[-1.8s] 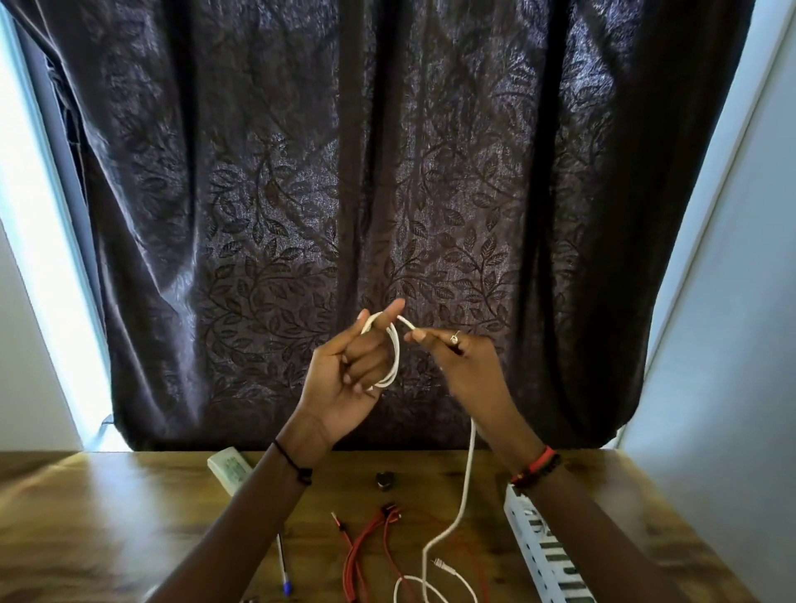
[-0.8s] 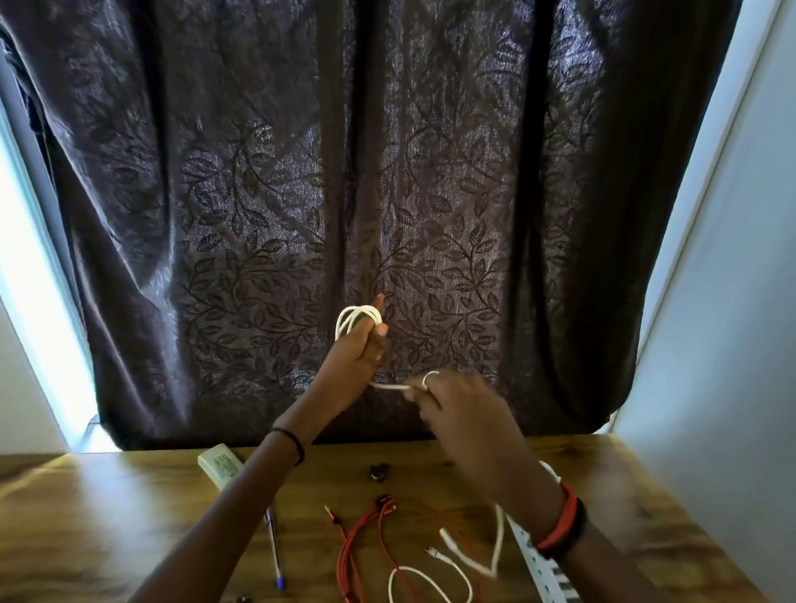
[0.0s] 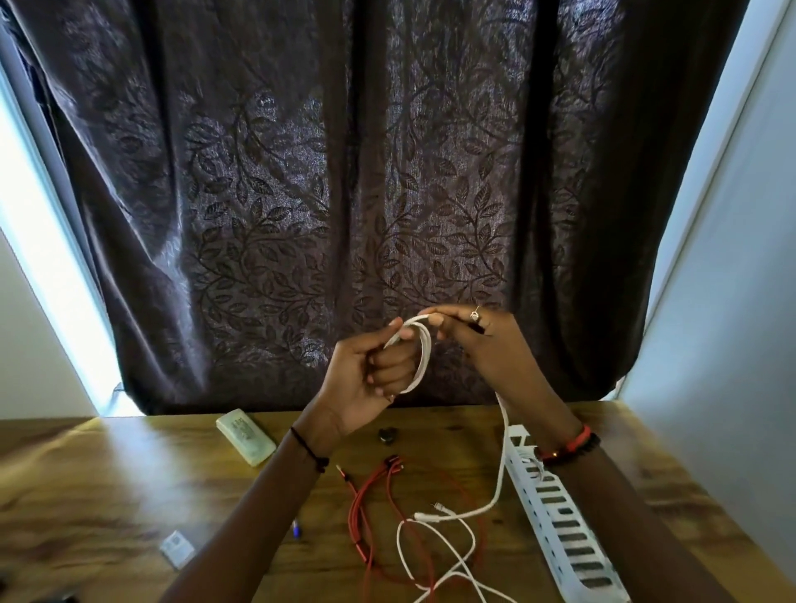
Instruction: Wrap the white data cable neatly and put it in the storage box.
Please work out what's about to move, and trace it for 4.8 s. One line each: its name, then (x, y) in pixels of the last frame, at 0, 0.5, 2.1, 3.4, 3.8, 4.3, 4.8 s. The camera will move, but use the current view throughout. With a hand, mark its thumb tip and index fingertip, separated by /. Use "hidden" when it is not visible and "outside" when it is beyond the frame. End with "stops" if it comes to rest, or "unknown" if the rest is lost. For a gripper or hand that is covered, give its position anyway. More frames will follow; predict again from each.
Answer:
white data cable: (420, 348) (404, 357) (447, 456) (448, 464) (442, 450) (448, 425) (432, 447)
left hand: (410, 323)/(418, 336) (386, 329)/(418, 314) (452, 448)/(459, 474) (429, 438)/(429, 447) (419, 428)/(425, 442) (439, 397)/(449, 410) (434, 420)/(444, 432)
right hand: (436, 315)/(422, 307) (421, 406)/(432, 402) (468, 452)/(452, 435) (456, 429)/(445, 409) (448, 428)/(456, 399) (451, 411)/(461, 384) (455, 437)/(442, 428)

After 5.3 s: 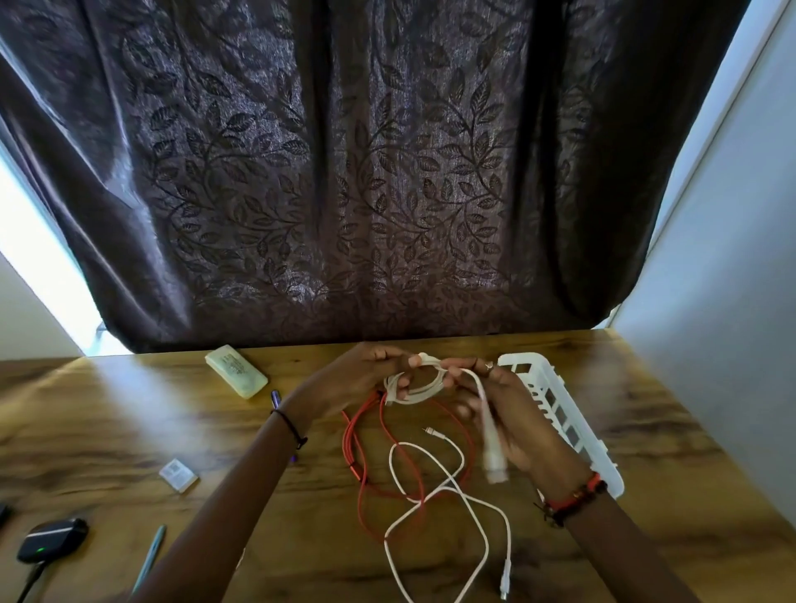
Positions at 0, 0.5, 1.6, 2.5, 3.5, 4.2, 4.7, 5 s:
white data cable: (418, 379) (413, 412) (421, 426) (426, 404) (423, 409) (425, 410) (427, 412) (430, 417)
left hand: (419, 359)/(423, 379) (409, 388)/(423, 391) (403, 418)/(404, 404) (409, 398)/(410, 392) (425, 424)/(423, 416) (417, 418)/(429, 417) (417, 431)/(430, 425) (422, 441)/(431, 422)
right hand: (454, 373)/(440, 365) (458, 409)/(453, 399) (436, 417)/(432, 415) (447, 403)/(451, 397) (441, 404)/(448, 398) (439, 400)/(454, 387) stops

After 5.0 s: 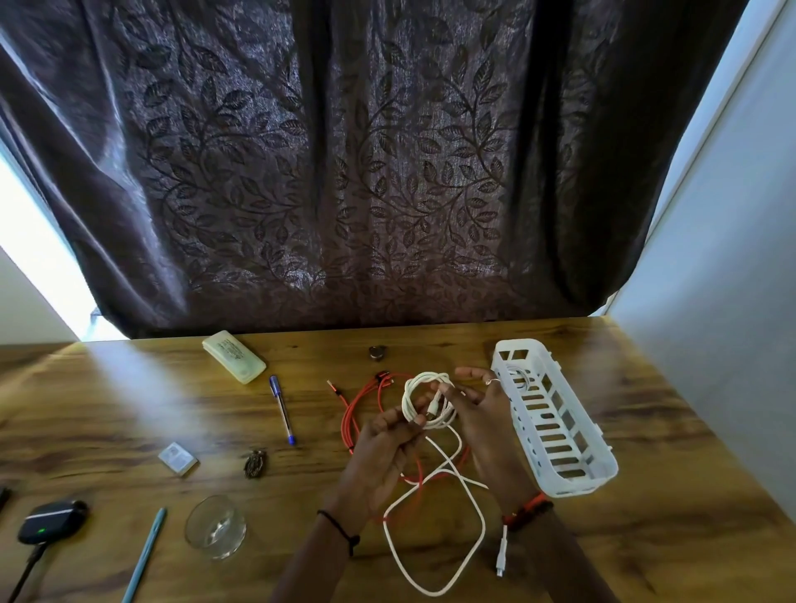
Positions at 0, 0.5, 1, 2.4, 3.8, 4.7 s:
white data cable: (429, 399) (427, 400) (462, 401) (537, 378) (537, 396) (537, 396)
white data cable: (443, 482) (443, 482) (443, 482) (443, 482) (448, 477) (466, 391)
left hand: (421, 423)/(430, 405) (424, 418)/(428, 399) (441, 412)/(442, 407) (539, 428)/(522, 409) (420, 425)/(439, 409) (439, 261)/(445, 291)
right hand: (440, 383)/(455, 371) (421, 409)/(441, 388) (468, 406)/(482, 385) (537, 367)/(534, 365) (454, 429)/(455, 426) (458, 321)/(459, 319)

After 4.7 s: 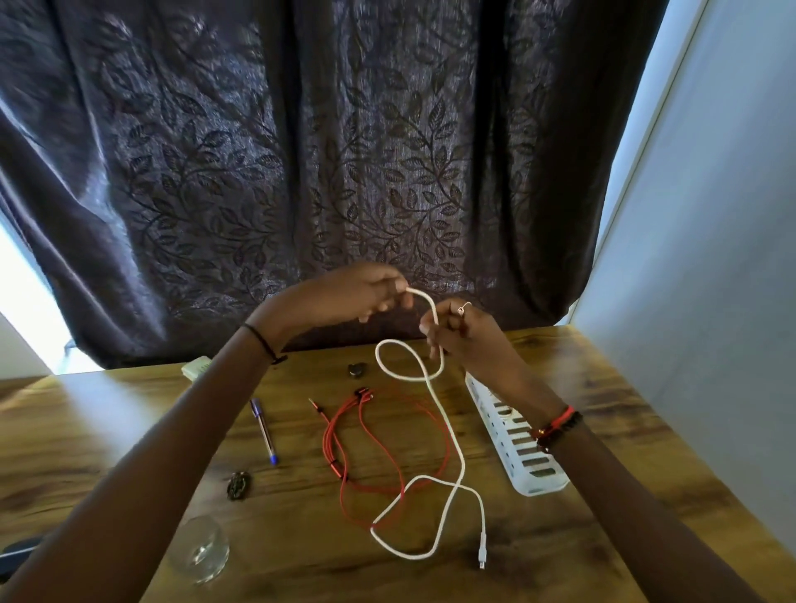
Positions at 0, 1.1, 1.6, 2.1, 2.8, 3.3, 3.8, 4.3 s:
white data cable: (433, 392) (360, 332) (393, 293) (386, 290) (365, 265) (369, 253) (386, 274) (367, 254)
left hand: (403, 275)/(409, 302) (317, 222)/(328, 205) (376, 281)/(396, 285) (367, 279)/(383, 291) (367, 239)/(382, 226) (376, 255)/(384, 263) (370, 257)/(410, 257) (344, 225)/(378, 215)
right hand: (424, 328)/(424, 327) (372, 368)/(365, 363) (412, 276)/(401, 273) (407, 253)/(395, 246) (377, 324)/(371, 320) (418, 279)/(403, 281) (414, 234)/(396, 230) (381, 278)/(366, 291)

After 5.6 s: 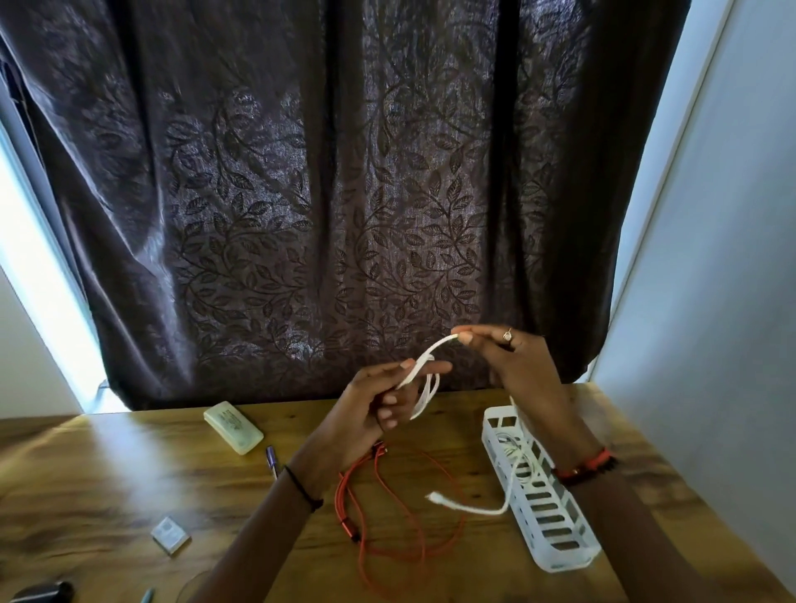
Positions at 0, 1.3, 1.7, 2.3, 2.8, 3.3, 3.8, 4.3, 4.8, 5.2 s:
white data cable: (425, 375) (398, 351) (411, 383) (421, 386) (413, 403) (407, 401) (419, 389) (426, 391) (427, 400) (413, 394)
left hand: (412, 360)/(447, 363) (427, 364)/(421, 354) (421, 396)/(435, 397) (416, 386)/(436, 394) (404, 380)/(424, 385) (398, 389)/(410, 400) (408, 370)/(426, 365) (417, 375)/(433, 370) (400, 384)/(414, 382) (401, 380)/(414, 378)
right hand: (462, 335)/(454, 329) (432, 406)/(424, 406) (443, 423)/(444, 415) (429, 393)/(420, 352) (424, 386)/(415, 370) (417, 387)/(408, 375) (429, 386)/(421, 361) (439, 376)/(432, 372) (452, 384)/(430, 377) (446, 394)/(444, 393)

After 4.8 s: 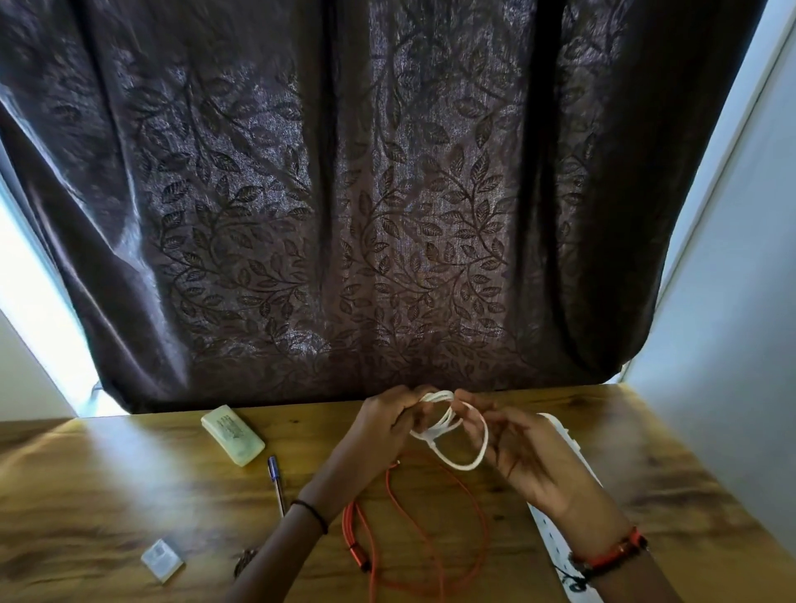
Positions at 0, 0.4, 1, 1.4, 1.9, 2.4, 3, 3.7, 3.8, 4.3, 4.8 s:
white data cable: (448, 425) (431, 415) (445, 419) (433, 422) (433, 411) (423, 411) (430, 405) (428, 409) stops
left hand: (415, 403)/(431, 400) (416, 400)/(432, 399) (436, 417)/(450, 411) (423, 422)/(424, 431) (415, 414)/(420, 404) (406, 402)/(406, 405) (424, 409)/(427, 417) (426, 416)/(421, 409) (425, 414)/(422, 406) (419, 415)/(433, 407) (415, 417)/(417, 412)
right hand: (479, 409)/(451, 400) (470, 416)/(467, 413) (459, 411)/(459, 412) (444, 405)/(439, 407) (446, 414)/(444, 409) (447, 422)/(443, 414) (460, 403)/(461, 420) (446, 413)/(447, 401) (444, 413)/(447, 400) (434, 414)/(436, 384) (439, 442)/(445, 411)

